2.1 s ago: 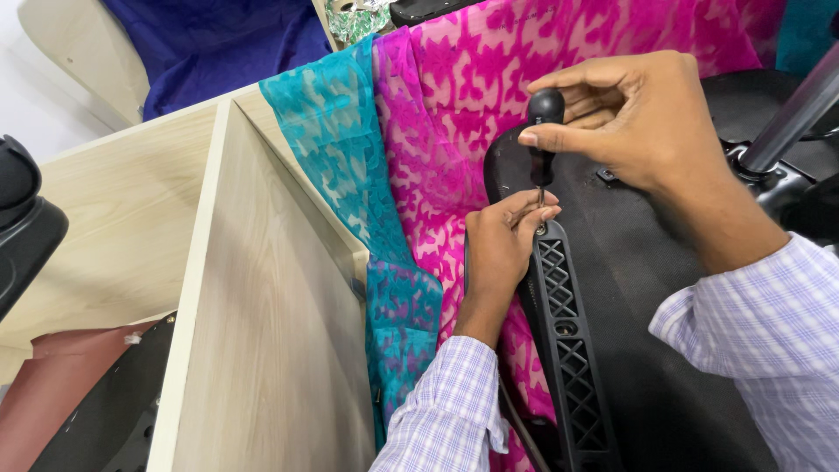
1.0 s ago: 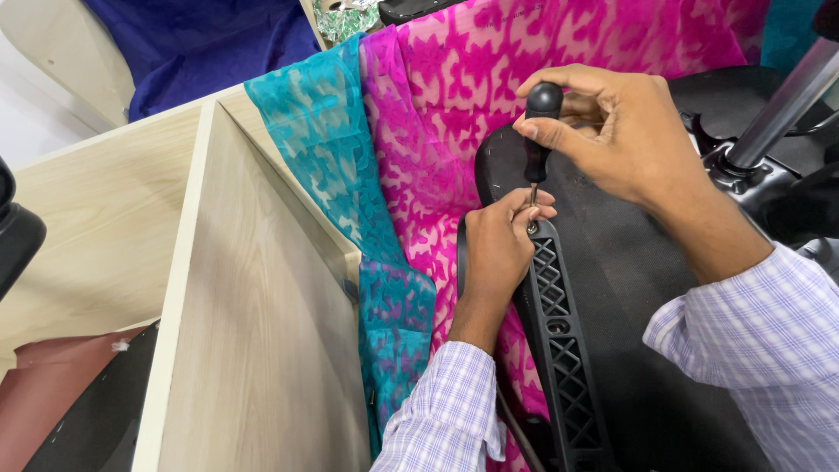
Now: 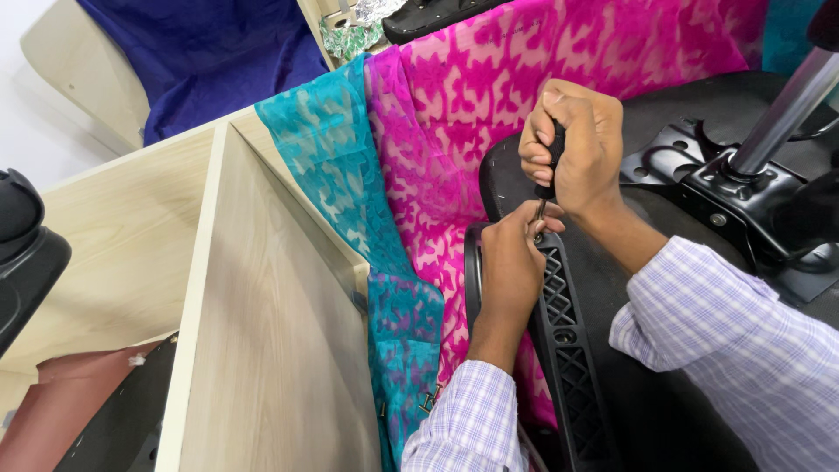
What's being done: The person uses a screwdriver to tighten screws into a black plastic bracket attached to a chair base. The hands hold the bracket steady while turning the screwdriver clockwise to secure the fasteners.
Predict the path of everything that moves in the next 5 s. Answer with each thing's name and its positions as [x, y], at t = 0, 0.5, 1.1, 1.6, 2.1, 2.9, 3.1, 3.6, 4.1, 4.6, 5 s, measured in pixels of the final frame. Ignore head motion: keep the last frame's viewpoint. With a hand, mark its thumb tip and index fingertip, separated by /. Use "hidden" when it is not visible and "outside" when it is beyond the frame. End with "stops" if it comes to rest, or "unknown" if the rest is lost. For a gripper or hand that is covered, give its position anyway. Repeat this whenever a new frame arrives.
black-handled screwdriver: [549, 164] [523, 155] [528, 161] [535, 169] [530, 166] [528, 172] [531, 162] [526, 172] [539, 164] [519, 163] [529, 167]
left hand: [533, 219]/[553, 207] [536, 212]/[545, 205] [537, 214]/[549, 206] [536, 215]/[552, 206] [533, 215]/[550, 204] [533, 215]/[551, 207] [533, 214]/[542, 192] [534, 214]/[539, 198] [544, 217]/[550, 204] [528, 212]/[542, 196] [535, 216]/[545, 203]
right hand: [556, 91]/[554, 140] [502, 88]/[508, 131] [494, 130]/[495, 131] [534, 78]/[528, 137] [518, 82]/[516, 134] [499, 96]/[540, 145] [521, 74]/[520, 126] [523, 101]/[518, 137] [538, 90]/[532, 134] [499, 89]/[494, 121] [520, 83]/[511, 117]

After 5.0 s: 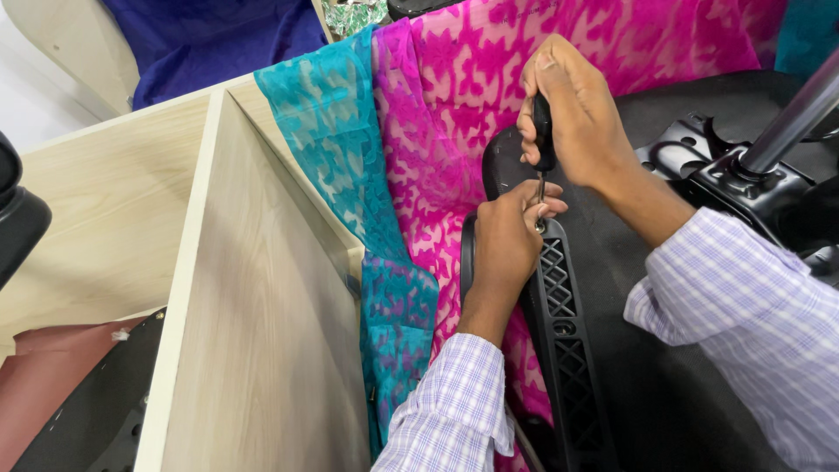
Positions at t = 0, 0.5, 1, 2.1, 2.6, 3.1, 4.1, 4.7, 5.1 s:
black-handled screwdriver: [544, 144] [538, 139] [542, 136] [561, 148] [563, 141] [565, 133] [551, 136] [557, 131] [553, 141]
right hand: [543, 52]/[530, 90] [542, 56]/[525, 95] [533, 131]/[526, 88] [591, 69]/[561, 115] [569, 59]/[554, 110] [589, 41]/[567, 92] [560, 40]/[546, 99] [550, 47]/[580, 104] [548, 60]/[541, 113]

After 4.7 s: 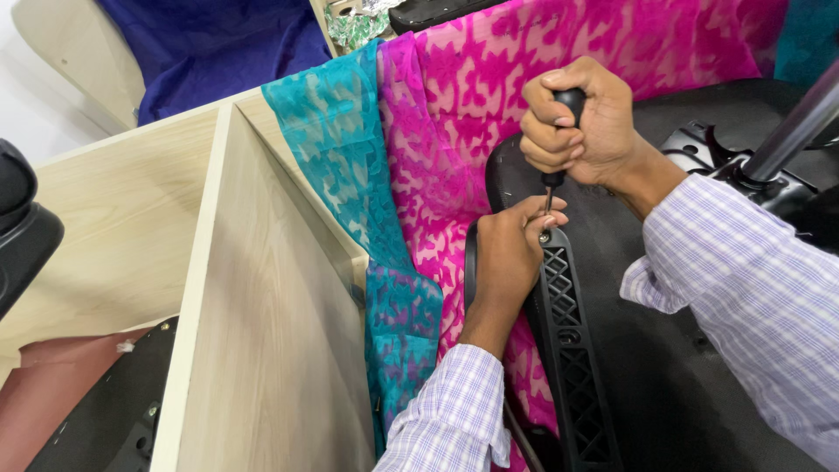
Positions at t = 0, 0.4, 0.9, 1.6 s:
right hand: [550, 67]/[579, 122] [548, 79]/[542, 130] [558, 76]/[561, 123] [538, 135]/[535, 103]

